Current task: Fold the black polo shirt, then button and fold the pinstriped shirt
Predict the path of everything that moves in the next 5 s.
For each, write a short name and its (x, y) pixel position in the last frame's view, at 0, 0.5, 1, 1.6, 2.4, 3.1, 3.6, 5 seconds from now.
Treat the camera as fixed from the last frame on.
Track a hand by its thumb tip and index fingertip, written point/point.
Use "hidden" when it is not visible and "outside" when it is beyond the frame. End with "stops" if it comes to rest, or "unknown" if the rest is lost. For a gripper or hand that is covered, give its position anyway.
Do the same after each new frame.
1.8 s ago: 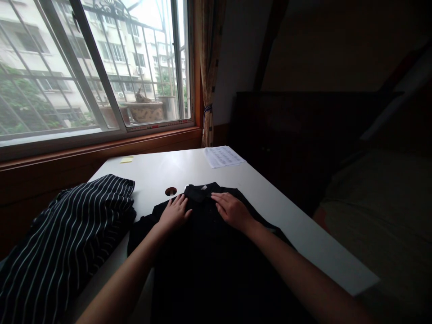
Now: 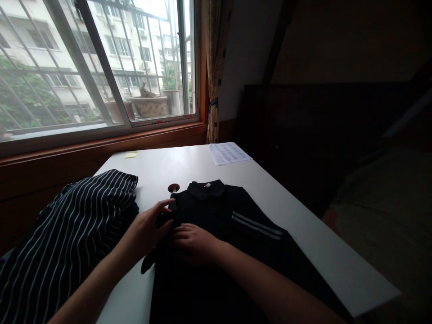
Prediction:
left hand: (171, 221)/(174, 202) (155, 250)/(164, 234) (156, 269)/(166, 245) (161, 264)/(170, 251) (166, 266)/(175, 260) (156, 262)/(160, 254) (159, 260)/(160, 247) (164, 275)/(179, 264)
right hand: (177, 254)/(169, 247) (188, 222)/(190, 208) (194, 219)/(193, 203) (184, 203)/(185, 194) (172, 203)/(171, 190) (174, 240)/(175, 224) (172, 250)/(170, 246) (169, 216)/(168, 201)

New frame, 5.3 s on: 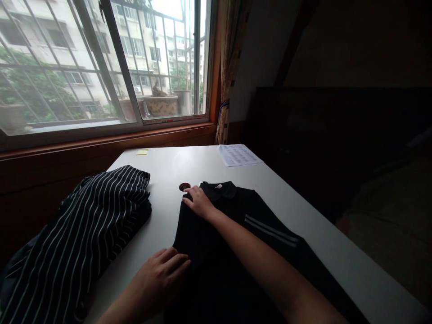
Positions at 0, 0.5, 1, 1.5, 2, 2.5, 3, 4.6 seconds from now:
right hand: (184, 201)/(184, 192) (181, 197)/(180, 190) (186, 192)/(184, 189) (183, 225)/(182, 208) (177, 213)/(179, 197) (173, 202)/(176, 188) (175, 190)/(177, 181) (185, 202)/(185, 195)

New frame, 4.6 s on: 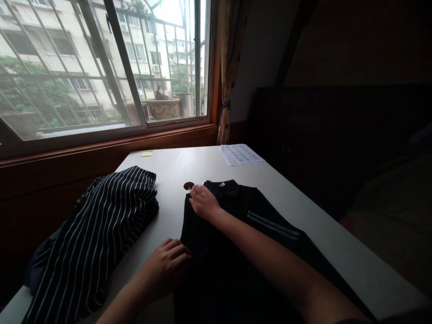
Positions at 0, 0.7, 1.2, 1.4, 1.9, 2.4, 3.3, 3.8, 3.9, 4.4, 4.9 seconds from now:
black polo shirt: (238, 254) (237, 254) (237, 252) (236, 252) (236, 253) (236, 251) (236, 244) (235, 243) (235, 244) (236, 244) (246, 243)
right hand: (191, 200)/(190, 193) (267, 217)/(263, 210) (268, 223)/(263, 212) (272, 230)/(266, 219) (289, 224)/(289, 223) (286, 221)/(288, 224) (264, 201)/(265, 202) (258, 195)/(260, 196) (261, 198)/(264, 199) (283, 216)/(288, 221) (277, 202)/(281, 204)

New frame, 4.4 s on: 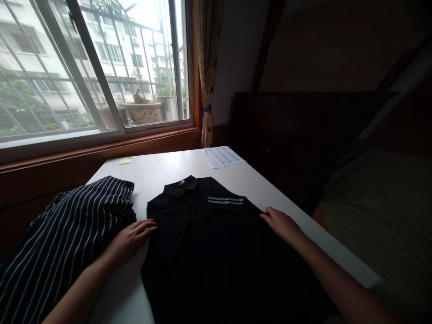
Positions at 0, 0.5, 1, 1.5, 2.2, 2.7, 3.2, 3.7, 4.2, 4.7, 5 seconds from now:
black polo shirt: (219, 249) (229, 247) (237, 244) (238, 246) (234, 245) (234, 249) (232, 249) (220, 242) stops
left hand: (147, 233)/(159, 230) (156, 238)/(161, 239) (158, 248)/(165, 248) (146, 234)/(155, 233) (139, 319)/(159, 305) (165, 215)/(167, 214) (167, 200)/(167, 200) (150, 195)/(152, 195) (165, 198)/(171, 193) (181, 210)/(180, 200) (181, 209)/(180, 200)
right hand: (262, 215)/(266, 219) (257, 201)/(260, 203) (249, 192)/(252, 193) (279, 209)/(282, 211) (252, 189)/(253, 190) (262, 190)/(266, 191) unknown

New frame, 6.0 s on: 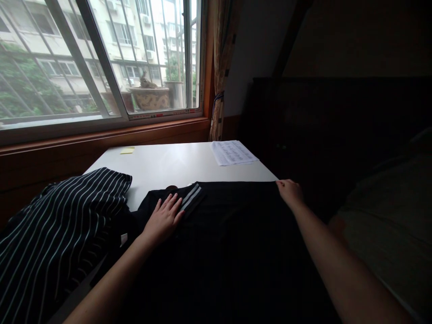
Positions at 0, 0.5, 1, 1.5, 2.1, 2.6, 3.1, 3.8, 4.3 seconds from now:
black polo shirt: (223, 246) (224, 250) (224, 253) (225, 258) (224, 264) (223, 268) (222, 264) stops
left hand: (183, 213)/(183, 199) (183, 213)/(183, 200) (183, 214)/(183, 200) (186, 218)/(187, 203) outside outside unknown
right hand: (279, 183)/(278, 182) (298, 213)/(305, 209) (308, 224)/(314, 232) unknown

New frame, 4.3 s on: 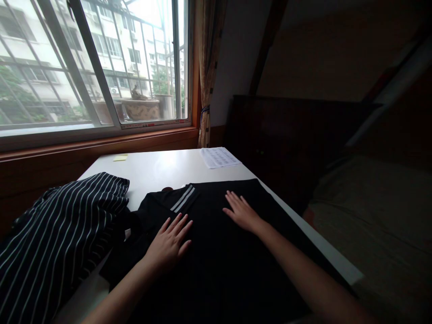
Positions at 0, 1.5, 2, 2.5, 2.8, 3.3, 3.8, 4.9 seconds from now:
black polo shirt: (214, 245) (210, 235) (211, 239) (212, 240) (211, 236) (211, 234) (213, 239) (211, 235)
right hand: (225, 209)/(225, 198) (233, 189)/(235, 181) (243, 182)/(246, 177) (247, 183)/(249, 180) (243, 182)/(245, 179) (202, 200)/(202, 189) (254, 184)/(260, 180) (227, 188)/(227, 181)

